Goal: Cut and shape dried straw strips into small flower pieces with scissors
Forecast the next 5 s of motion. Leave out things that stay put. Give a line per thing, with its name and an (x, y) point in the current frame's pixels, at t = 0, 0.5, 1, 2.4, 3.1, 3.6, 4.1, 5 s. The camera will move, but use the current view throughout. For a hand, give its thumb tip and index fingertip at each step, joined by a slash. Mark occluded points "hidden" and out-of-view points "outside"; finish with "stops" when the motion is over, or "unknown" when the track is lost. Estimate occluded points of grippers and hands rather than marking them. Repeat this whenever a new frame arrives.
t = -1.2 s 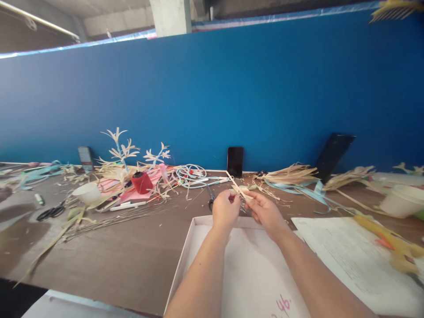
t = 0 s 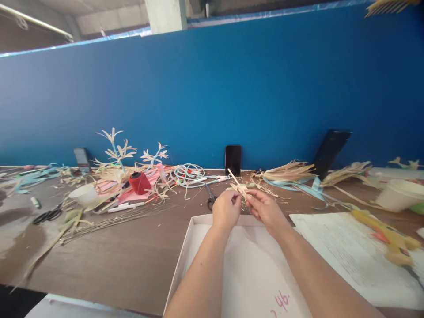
long thin straw stick: (238, 185) (244, 179) (256, 178) (253, 179) (258, 177) (261, 176) (253, 179) (231, 198)
small straw flower piece: (241, 190) (237, 190) (238, 191) (240, 196) (239, 197) (239, 194) (235, 188) (203, 187)
left hand: (239, 197)/(242, 197) (237, 192)/(237, 196) (241, 195)/(242, 200) (247, 201)/(244, 204) (248, 205)/(244, 204) (245, 197)/(242, 199) (238, 191)/(235, 192) (203, 186)/(200, 187)
right hand: (247, 195)/(244, 192) (248, 193)/(247, 195) (251, 191)/(250, 195) (249, 196)/(248, 185) (250, 194)/(250, 184) (251, 192)/(251, 184) (247, 196)/(246, 186) (235, 199)/(229, 198)

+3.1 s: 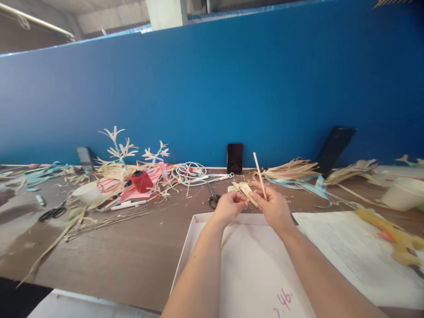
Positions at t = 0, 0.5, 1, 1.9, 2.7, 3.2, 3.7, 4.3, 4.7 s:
black-handled scissors: (213, 196) (213, 196) (213, 196) (213, 196) (228, 175) (256, 184) (266, 184) (256, 185) (258, 185)
long thin straw stick: (260, 175) (263, 174) (255, 177) (233, 196) (241, 199) hidden hidden hidden hidden
small straw flower piece: (241, 195) (241, 192) (237, 186) (204, 185) (215, 180) (234, 185) (243, 186) stops
left hand: (250, 203)/(246, 202) (247, 195)/(244, 197) (240, 189)/(237, 190) (204, 184)/(202, 185) (216, 179)/(213, 179) (236, 186)/(234, 184) (244, 190)/(241, 186) (242, 189)/(239, 191) (241, 187)/(243, 189)
right hand: (252, 192)/(252, 182) (253, 190)/(253, 182) (249, 194)/(248, 184) (236, 197)/(230, 196) (231, 186)/(229, 185) (245, 194)/(244, 184) (248, 194)/(248, 186) (242, 197)/(244, 187) (245, 195)/(247, 186)

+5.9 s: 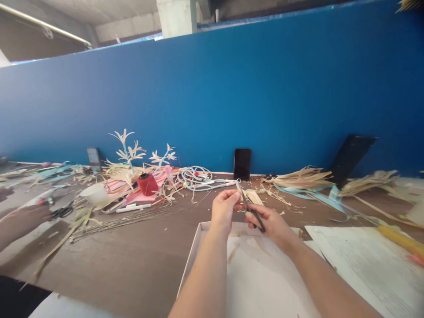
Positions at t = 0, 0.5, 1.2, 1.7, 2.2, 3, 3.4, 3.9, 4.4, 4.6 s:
black-handled scissors: (250, 209) (249, 209) (248, 210) (249, 210) (258, 201) (268, 194) (262, 189) (259, 183) (258, 187) (257, 186)
small straw flower piece: (238, 191) (239, 191) (238, 192) (238, 192) (241, 193) (258, 203) (253, 200) (240, 189) (247, 193) (247, 192)
left hand: (241, 192)/(239, 193) (241, 193)/(240, 195) (241, 193)/(240, 195) (241, 193)/(240, 195) (242, 194)/(241, 196) (261, 205)/(257, 205) (258, 203)/(254, 204) (241, 189)/(240, 191) (247, 198)/(247, 193) (245, 199)/(248, 194)
right hand: (247, 212)/(241, 206) (246, 213)/(240, 206) (245, 214)/(239, 207) (246, 216)/(240, 206) (252, 205)/(250, 198) (261, 199)/(258, 190) (256, 196)/(254, 187) (250, 187)/(252, 181) stops

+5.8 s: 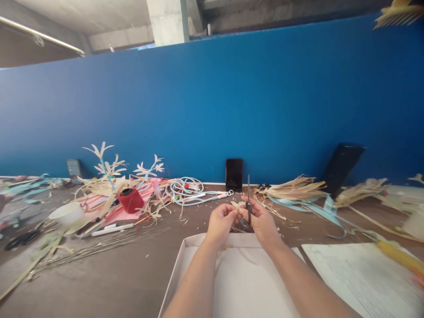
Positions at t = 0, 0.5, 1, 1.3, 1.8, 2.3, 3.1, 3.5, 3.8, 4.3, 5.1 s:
black-handled scissors: (248, 202) (249, 203) (238, 213) (235, 215) (234, 221) stops
small straw flower piece: (238, 206) (239, 207) (228, 201) (224, 200) (217, 197) stops
left hand: (239, 209)/(238, 212) (240, 212)/(239, 215) (229, 204)/(229, 204) (224, 202)/(226, 203) (220, 200)/(220, 201) stops
right hand: (241, 210)/(243, 197) (241, 209)/(243, 198) (232, 219)/(232, 205) (230, 221)/(228, 212) (231, 224)/(226, 215) (231, 227)/(226, 217) (230, 226)/(226, 218) (229, 227)/(226, 219) (228, 227)/(225, 220) stops

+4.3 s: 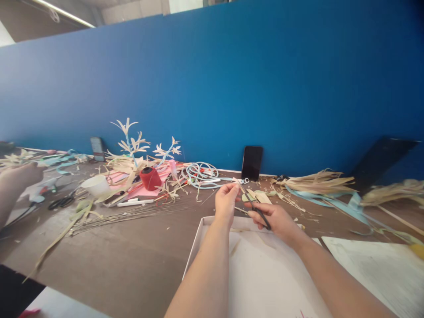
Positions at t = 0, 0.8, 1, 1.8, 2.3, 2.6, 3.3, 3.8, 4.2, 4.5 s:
black-handled scissors: (254, 208) (253, 208) (253, 208) (257, 205) (254, 206) (253, 207) (253, 207) (252, 207) (254, 207) (266, 199)
left hand: (238, 185)/(238, 186) (239, 184)/(237, 186) (238, 185)/(238, 186) (246, 188)/(244, 192) (245, 188)/(243, 191) (243, 188)/(243, 191) (243, 188)/(242, 190) (243, 188)/(243, 190) stops
right hand: (249, 212)/(244, 206) (247, 212)/(244, 206) (247, 212)/(244, 206) (253, 210)/(247, 203) (250, 211)/(244, 204) (248, 211)/(244, 204) (247, 211)/(243, 206) (247, 211)/(243, 205) (247, 210)/(244, 205) (258, 204)/(263, 199)

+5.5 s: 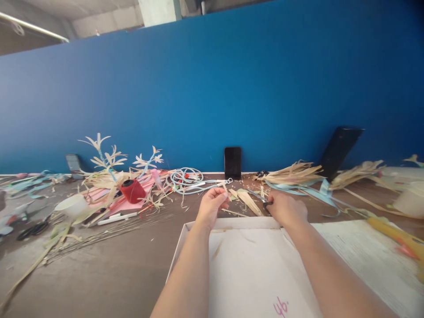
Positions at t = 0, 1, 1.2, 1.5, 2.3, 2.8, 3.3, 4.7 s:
black-handled scissors: (264, 201) (271, 207) stops
long thin straw stick: (234, 213) (234, 213) (234, 211) (239, 189) (234, 193) (238, 184) (239, 183) (237, 193)
small straw flower piece: (225, 189) (224, 188) (222, 187) (219, 186) (230, 196) (238, 194) stops
left hand: (228, 193)/(225, 193) (227, 192)/(224, 191) (226, 192)/(223, 190) (222, 190)/(219, 189) (236, 198)/(232, 192) (236, 195)/(237, 196) (234, 200)/(234, 195) (236, 196)/(235, 199)
right hand: (270, 205)/(270, 205) (242, 212)/(240, 213) (243, 212)/(241, 214) (243, 194)/(243, 195) (238, 199)/(233, 190) (242, 193)/(239, 189) (243, 193)/(240, 187) (239, 198)/(235, 193)

